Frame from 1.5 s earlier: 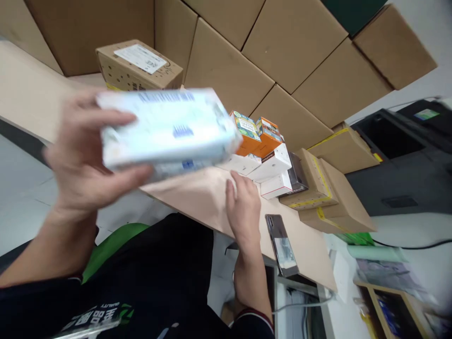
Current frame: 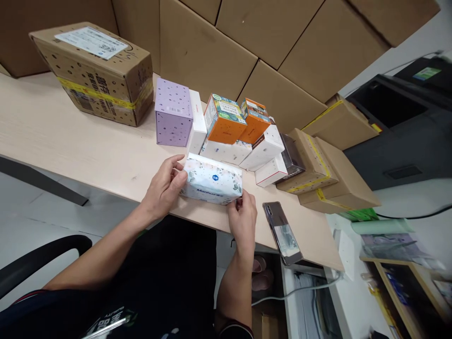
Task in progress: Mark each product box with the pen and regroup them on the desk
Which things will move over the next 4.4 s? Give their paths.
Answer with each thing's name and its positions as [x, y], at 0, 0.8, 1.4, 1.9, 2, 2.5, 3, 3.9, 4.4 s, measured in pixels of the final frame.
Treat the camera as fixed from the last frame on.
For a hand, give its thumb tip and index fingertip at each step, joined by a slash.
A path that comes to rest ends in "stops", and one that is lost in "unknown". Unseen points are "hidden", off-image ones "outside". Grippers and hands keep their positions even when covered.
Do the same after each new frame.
Manhua tissue pack: [213, 179] [220, 181] [216, 197] [220, 194] [220, 193] [218, 192] [217, 191] [222, 192] [222, 190]
black and clear pen: hidden [257, 177] [279, 204] [276, 188] [260, 185] [266, 195] [265, 194] hidden hidden
dark smartphone: [282, 233] [282, 233] [282, 233] [282, 233] [282, 233] [282, 233] [282, 233] [282, 233] [278, 223]
left hand: [186, 170]/[184, 157] [192, 193]/[194, 165] [197, 200]/[203, 185] [215, 210]/[226, 202] [215, 210]/[225, 203] [216, 209]/[224, 202] [216, 208]/[223, 202] [216, 207]/[223, 197] [216, 205]/[224, 196]
right hand: [232, 198]/[233, 188] [248, 194]/[252, 186] [274, 200]/[272, 197] [269, 180]/[255, 176] [245, 178]/[244, 177] [244, 185]/[238, 189] [242, 185]/[237, 188] [245, 200]/[242, 197] [269, 230]/[288, 218]

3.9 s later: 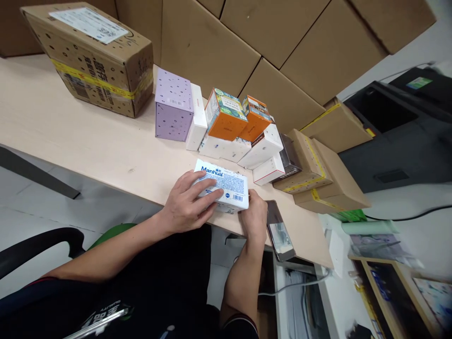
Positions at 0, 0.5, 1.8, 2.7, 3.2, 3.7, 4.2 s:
Manhua tissue pack: [221, 186] [221, 184] [205, 173] [207, 173] [207, 174] [220, 186] [221, 187]
dark smartphone: [280, 231] [273, 220] [223, 226] [225, 218] [258, 225] [277, 228] [268, 213]
left hand: [213, 202]/[221, 192] [214, 200]/[223, 191] [209, 205]/[215, 197] [209, 211]/[213, 200] [211, 210]/[218, 195] [212, 202]/[221, 193] [210, 200]/[220, 192]
right hand: [242, 197]/[239, 194] [265, 227]/[283, 216] [247, 205]/[204, 201] [246, 203]/[211, 198] unknown

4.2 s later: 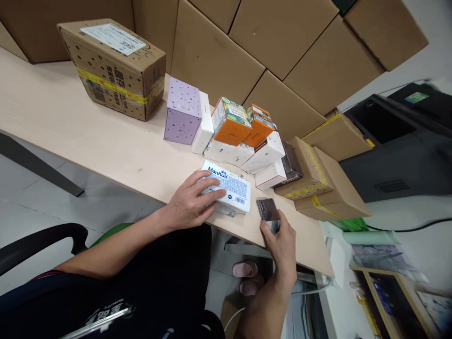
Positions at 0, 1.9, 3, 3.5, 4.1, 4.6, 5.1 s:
Manhua tissue pack: [225, 188] [194, 83] stops
dotted cardboard box with yellow tape: [116, 69] [133, 172] [230, 177] [231, 176] [234, 183] [238, 184] [235, 180]
dark smartphone: [269, 217] [283, 231] stops
left hand: [214, 201]/[225, 194] [96, 236]/[94, 166] [192, 205]/[194, 165] [177, 182]/[189, 164] [182, 191]/[188, 173] [216, 215]/[230, 216] [243, 220]/[258, 217]
right hand: [264, 220]/[275, 209] [233, 204]/[219, 185] [257, 217]/[251, 204] [260, 217]/[250, 203] [266, 217]/[251, 204] [252, 202]/[255, 199] unknown

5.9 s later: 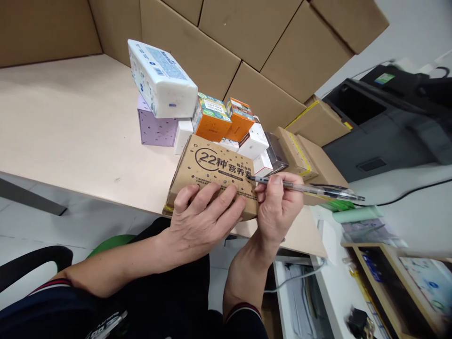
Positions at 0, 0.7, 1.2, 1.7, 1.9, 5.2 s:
dotted cardboard box with yellow tape: [213, 179] [214, 179] [214, 180] [212, 173] [213, 170] hidden
black and clear pen: [304, 187] [302, 186] [314, 200] hidden hidden hidden
dark smartphone: [270, 220] [270, 220] [270, 220] [270, 220] [270, 220] [248, 234]
left hand: [235, 209]/[243, 200] [235, 207]/[240, 198] [237, 207]/[240, 198] [234, 198]/[237, 187] [238, 193]/[235, 181] unknown
right hand: [277, 172]/[272, 180] [272, 174]/[266, 182] [299, 183]/[290, 188] [231, 191]/[230, 189] [239, 191]/[237, 190] [278, 202]/[234, 197]

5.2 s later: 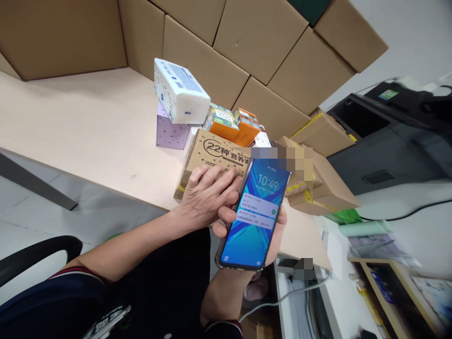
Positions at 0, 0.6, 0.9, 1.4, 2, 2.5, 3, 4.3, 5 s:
Manhua tissue pack: [182, 92] [182, 92] [182, 92] [182, 92] [182, 92] [177, 101] [219, 188] [224, 177] [220, 182]
dotted cardboard box with yellow tape: hidden [184, 162] [109, 147] [84, 92] [114, 81] stops
dark smartphone: [254, 211] [285, 235] [273, 219] [270, 215] [278, 221] stops
right hand: [281, 202]/[240, 193] [293, 227]/[282, 218] [270, 221]/[278, 213] [266, 216]/[278, 212] [265, 213]/[267, 208] [238, 209]/[234, 205] [238, 205]/[230, 199] [234, 206]/[246, 189] [250, 196]/[249, 197]

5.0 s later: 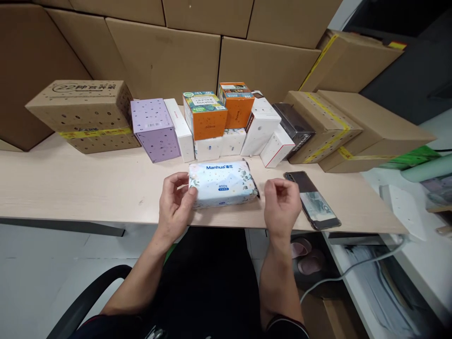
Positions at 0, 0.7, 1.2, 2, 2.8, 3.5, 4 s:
black and clear pen: [254, 185] [321, 188] [261, 172] [257, 175] [302, 174] [254, 181] [254, 181]
dark smartphone: [312, 200] [312, 200] [312, 200] [312, 200] [312, 200] [294, 184] [303, 195]
left hand: [196, 187]/[189, 177] [203, 195]/[209, 184] [230, 204]/[232, 190] [231, 203]/[233, 189] [229, 200]/[226, 188] stops
right hand: [267, 182]/[266, 183] [301, 170]/[303, 175] [236, 168]/[236, 172] [233, 173]/[232, 181] [284, 167]/[281, 172] [284, 183]/[296, 177] [294, 199]/[313, 189]

